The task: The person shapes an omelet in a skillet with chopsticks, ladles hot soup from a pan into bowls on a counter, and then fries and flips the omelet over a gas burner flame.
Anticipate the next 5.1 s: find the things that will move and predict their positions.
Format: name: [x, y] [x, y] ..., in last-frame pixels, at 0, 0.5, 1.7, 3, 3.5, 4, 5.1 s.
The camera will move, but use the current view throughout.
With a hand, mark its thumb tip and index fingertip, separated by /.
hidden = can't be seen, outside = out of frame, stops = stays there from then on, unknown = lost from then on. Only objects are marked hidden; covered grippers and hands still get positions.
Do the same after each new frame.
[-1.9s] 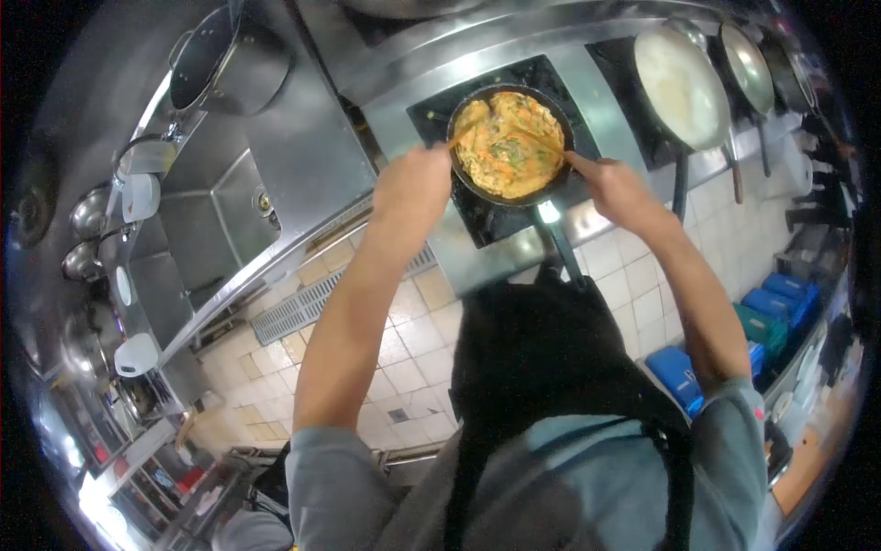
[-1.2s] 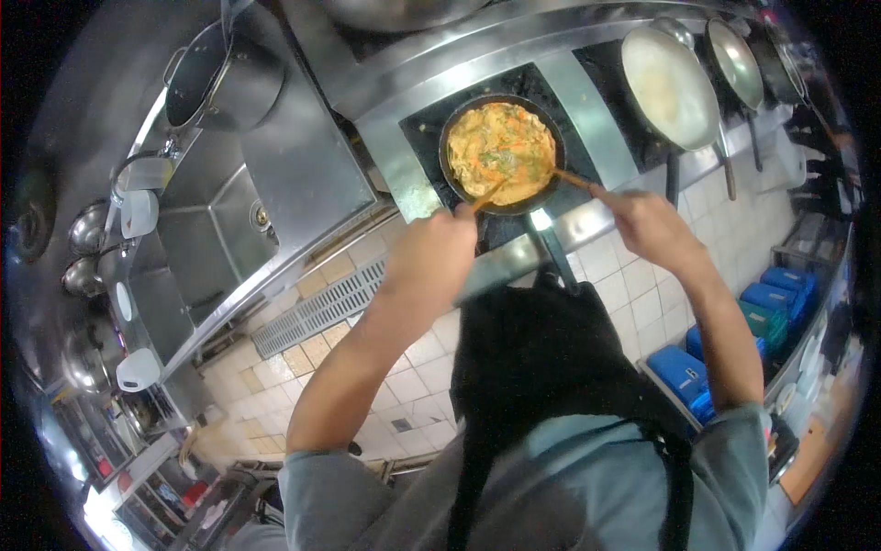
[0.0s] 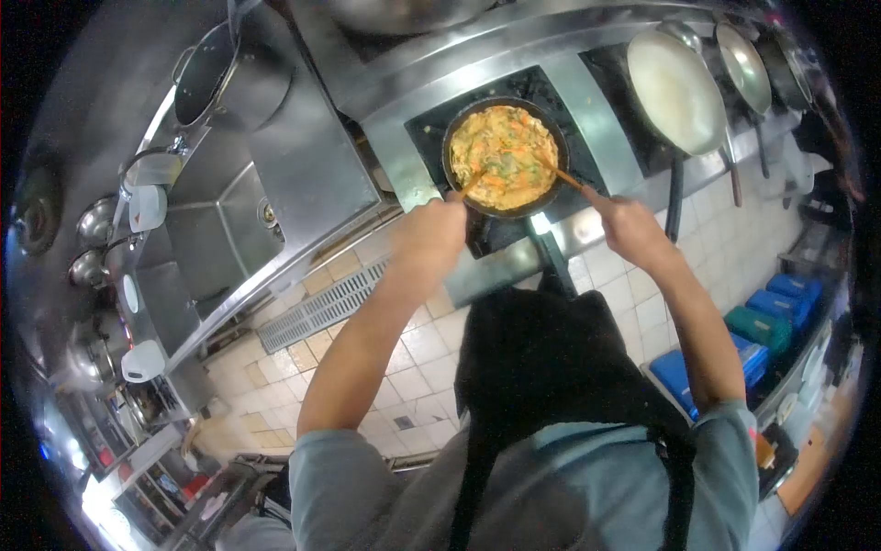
wooden chopstick: [468, 186] [451, 156] [609, 154] [636, 152] stops
wooden chopstick: [566, 176] [573, 154] [613, 155] [640, 152] stops
left hand: [443, 222]/[451, 206] [439, 198]/[437, 179] [620, 189]/[611, 170] [755, 210]/[731, 209] [742, 247]/[726, 249] [729, 268]/[716, 270] [717, 261]/[704, 256]
right hand: [613, 220]/[591, 190] [612, 206]/[592, 174] [771, 294]/[768, 279] unknown

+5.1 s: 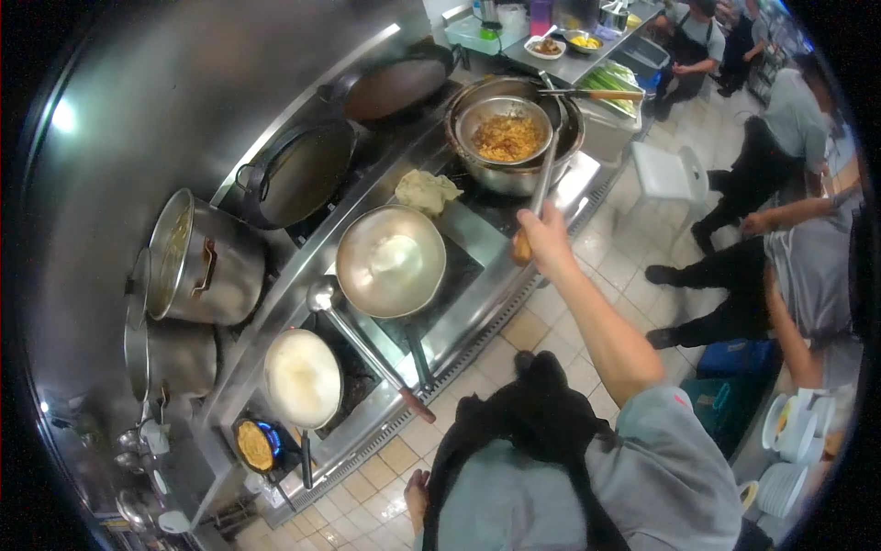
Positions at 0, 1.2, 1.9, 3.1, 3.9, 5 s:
small ladle with light wooden handle: [545, 174] [320, 209] [393, 115] [412, 94] [335, 282] [264, 423]
left hand: [422, 476]/[419, 470] [486, 532]/[487, 531] [478, 529]/[480, 530] [471, 517]/[473, 518] [482, 498]/[482, 499] [461, 522]/[462, 519]
right hand: [521, 211]/[525, 207] [323, 251]/[328, 250] [395, 143]/[397, 145] [418, 101]/[415, 107] [342, 294]/[332, 318] [260, 448]/[265, 440]

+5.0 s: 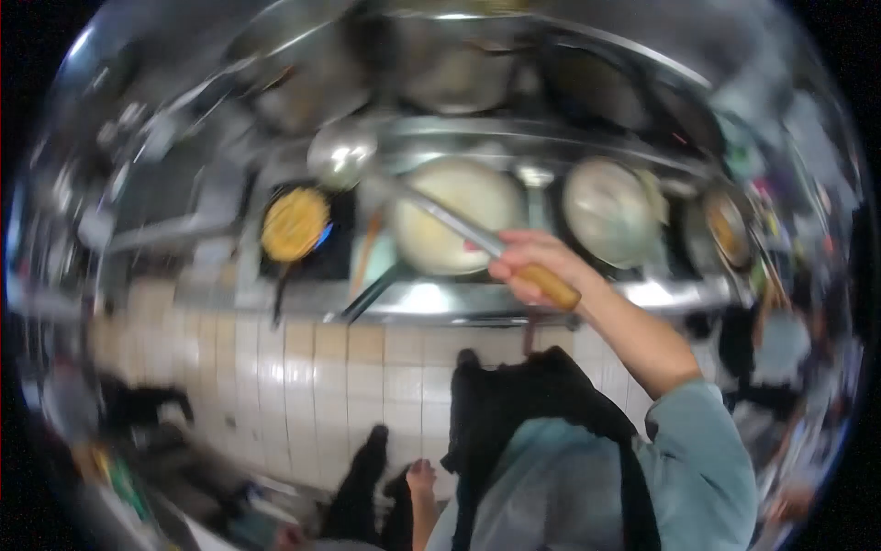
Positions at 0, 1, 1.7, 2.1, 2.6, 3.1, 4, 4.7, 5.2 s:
small ladle with light wooden handle: [447, 220] [683, 225] [658, 206] [671, 209] [664, 206] stops
large ladle with dark wooden handle: [534, 241] [534, 241] [534, 241] [534, 241] [534, 241] [536, 248] [516, 263] [475, 272] [483, 280]
left hand: [426, 458]/[425, 456] [473, 483]/[463, 482] [515, 476]/[495, 472] [541, 445]/[529, 453] [372, 312]/[354, 297] [387, 314]/[377, 302] [377, 317]/[367, 293] [371, 323]/[368, 298] [373, 327]/[366, 300]
right hand: [508, 254]/[481, 244] [678, 279]/[683, 260] [662, 256]/[673, 234] [683, 282]/[681, 273] [563, 349]/[561, 338] [525, 300]/[545, 273] [520, 318]/[527, 296] [497, 319]/[490, 315] [512, 340]/[504, 330]

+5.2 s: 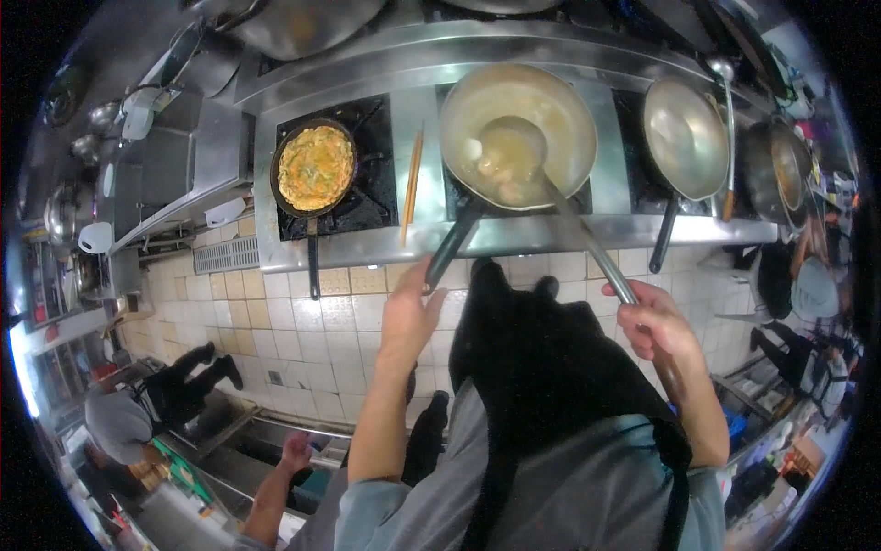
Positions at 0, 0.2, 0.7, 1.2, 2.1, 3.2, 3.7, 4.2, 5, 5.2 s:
large ladle with dark wooden handle: [578, 229] [588, 231] [588, 236] [606, 246] [588, 254] [617, 266] [637, 222] [687, 261] [737, 404] [721, 458]
silver soup pan with black handle: [518, 138] [518, 138] [517, 138] [517, 138] [518, 136] [518, 136] [516, 137] [512, 137] [671, 217] [708, 289]
left hand: [441, 292]/[428, 259] [438, 291]/[424, 260] [436, 280]/[421, 248] [439, 286]/[423, 254] [433, 257]/[425, 237] [536, 172]/[537, 172] [477, 246]/[441, 227] [475, 249]/[448, 249] [610, 356]/[578, 320] [660, 381]/[658, 352]
right hand: [625, 312]/[608, 293] [636, 318]/[618, 297] [630, 325]/[617, 304] [650, 334]/[636, 310] [635, 351]/[623, 321] [643, 367]/[632, 338] [656, 324]/[659, 288] [683, 366]/[682, 334] [688, 476]/[704, 450] [675, 507]/[691, 487]

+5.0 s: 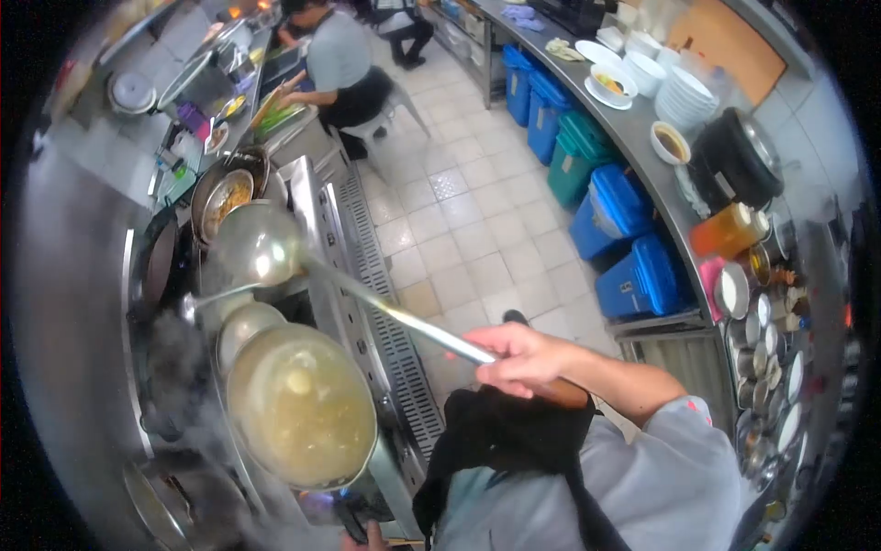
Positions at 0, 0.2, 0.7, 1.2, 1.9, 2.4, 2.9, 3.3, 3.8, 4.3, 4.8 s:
large ladle with dark wooden handle: [392, 313] [497, 228] [606, 135] [591, 98] [558, 53] [595, 50] [619, 47] [643, 63] [650, 88] [613, 74] [583, 55]
silver soup pan with black handle: [301, 406] [342, 322] [491, 156] [530, 102] [538, 66] [546, 66] [551, 68] [549, 68] [547, 64] [548, 66] [544, 57]
left hand: [376, 522]/[368, 532] [394, 454]/[375, 457] [504, 227]/[486, 235] [498, 120]/[481, 127] [505, 73]/[489, 76] [535, 74]/[520, 78] [531, 71]/[517, 72] [530, 70]/[516, 72] [530, 68]/[515, 70] [526, 71]/[513, 75] [524, 65]/[509, 68]
right hand: [484, 381]/[449, 363] [566, 308]/[538, 282] [646, 189]/[632, 176] [606, 121]/[604, 120] [576, 62]/[568, 68] [619, 56]/[609, 62] [639, 51]/[629, 58] [656, 69]/[647, 75] [655, 102]/[658, 100] [622, 82]/[618, 85] [601, 63]/[591, 70]

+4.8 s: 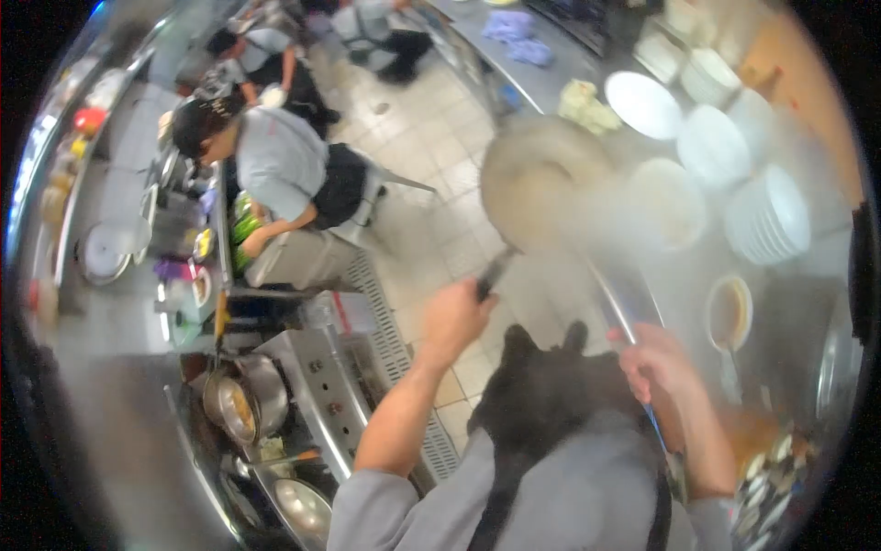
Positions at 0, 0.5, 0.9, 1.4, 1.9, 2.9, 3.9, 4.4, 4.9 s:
large ladle with dark wooden handle: [608, 292] [622, 297] [668, 297] [716, 307] [713, 293] [566, 291] [706, 317] [705, 293] [638, 305]
silver soup pan with black handle: [549, 185] [559, 190] [577, 190] [572, 188] [558, 187] [524, 189] [558, 182] [566, 176] [556, 185]
left hand: [494, 296]/[470, 297] [502, 301]/[482, 298] [516, 297]/[498, 291] [506, 296]/[485, 298] [498, 298]/[472, 301] [477, 299]/[452, 305] [495, 290]/[469, 291] [502, 289]/[475, 291] [494, 295]/[468, 298]
right hand: [629, 357]/[612, 340] [651, 353]/[630, 341] [692, 363]/[672, 350] [722, 362]/[708, 343] [705, 366]/[711, 336] [600, 368]/[585, 352] [703, 372]/[694, 353] [700, 370]/[703, 344] [652, 369]/[641, 351]

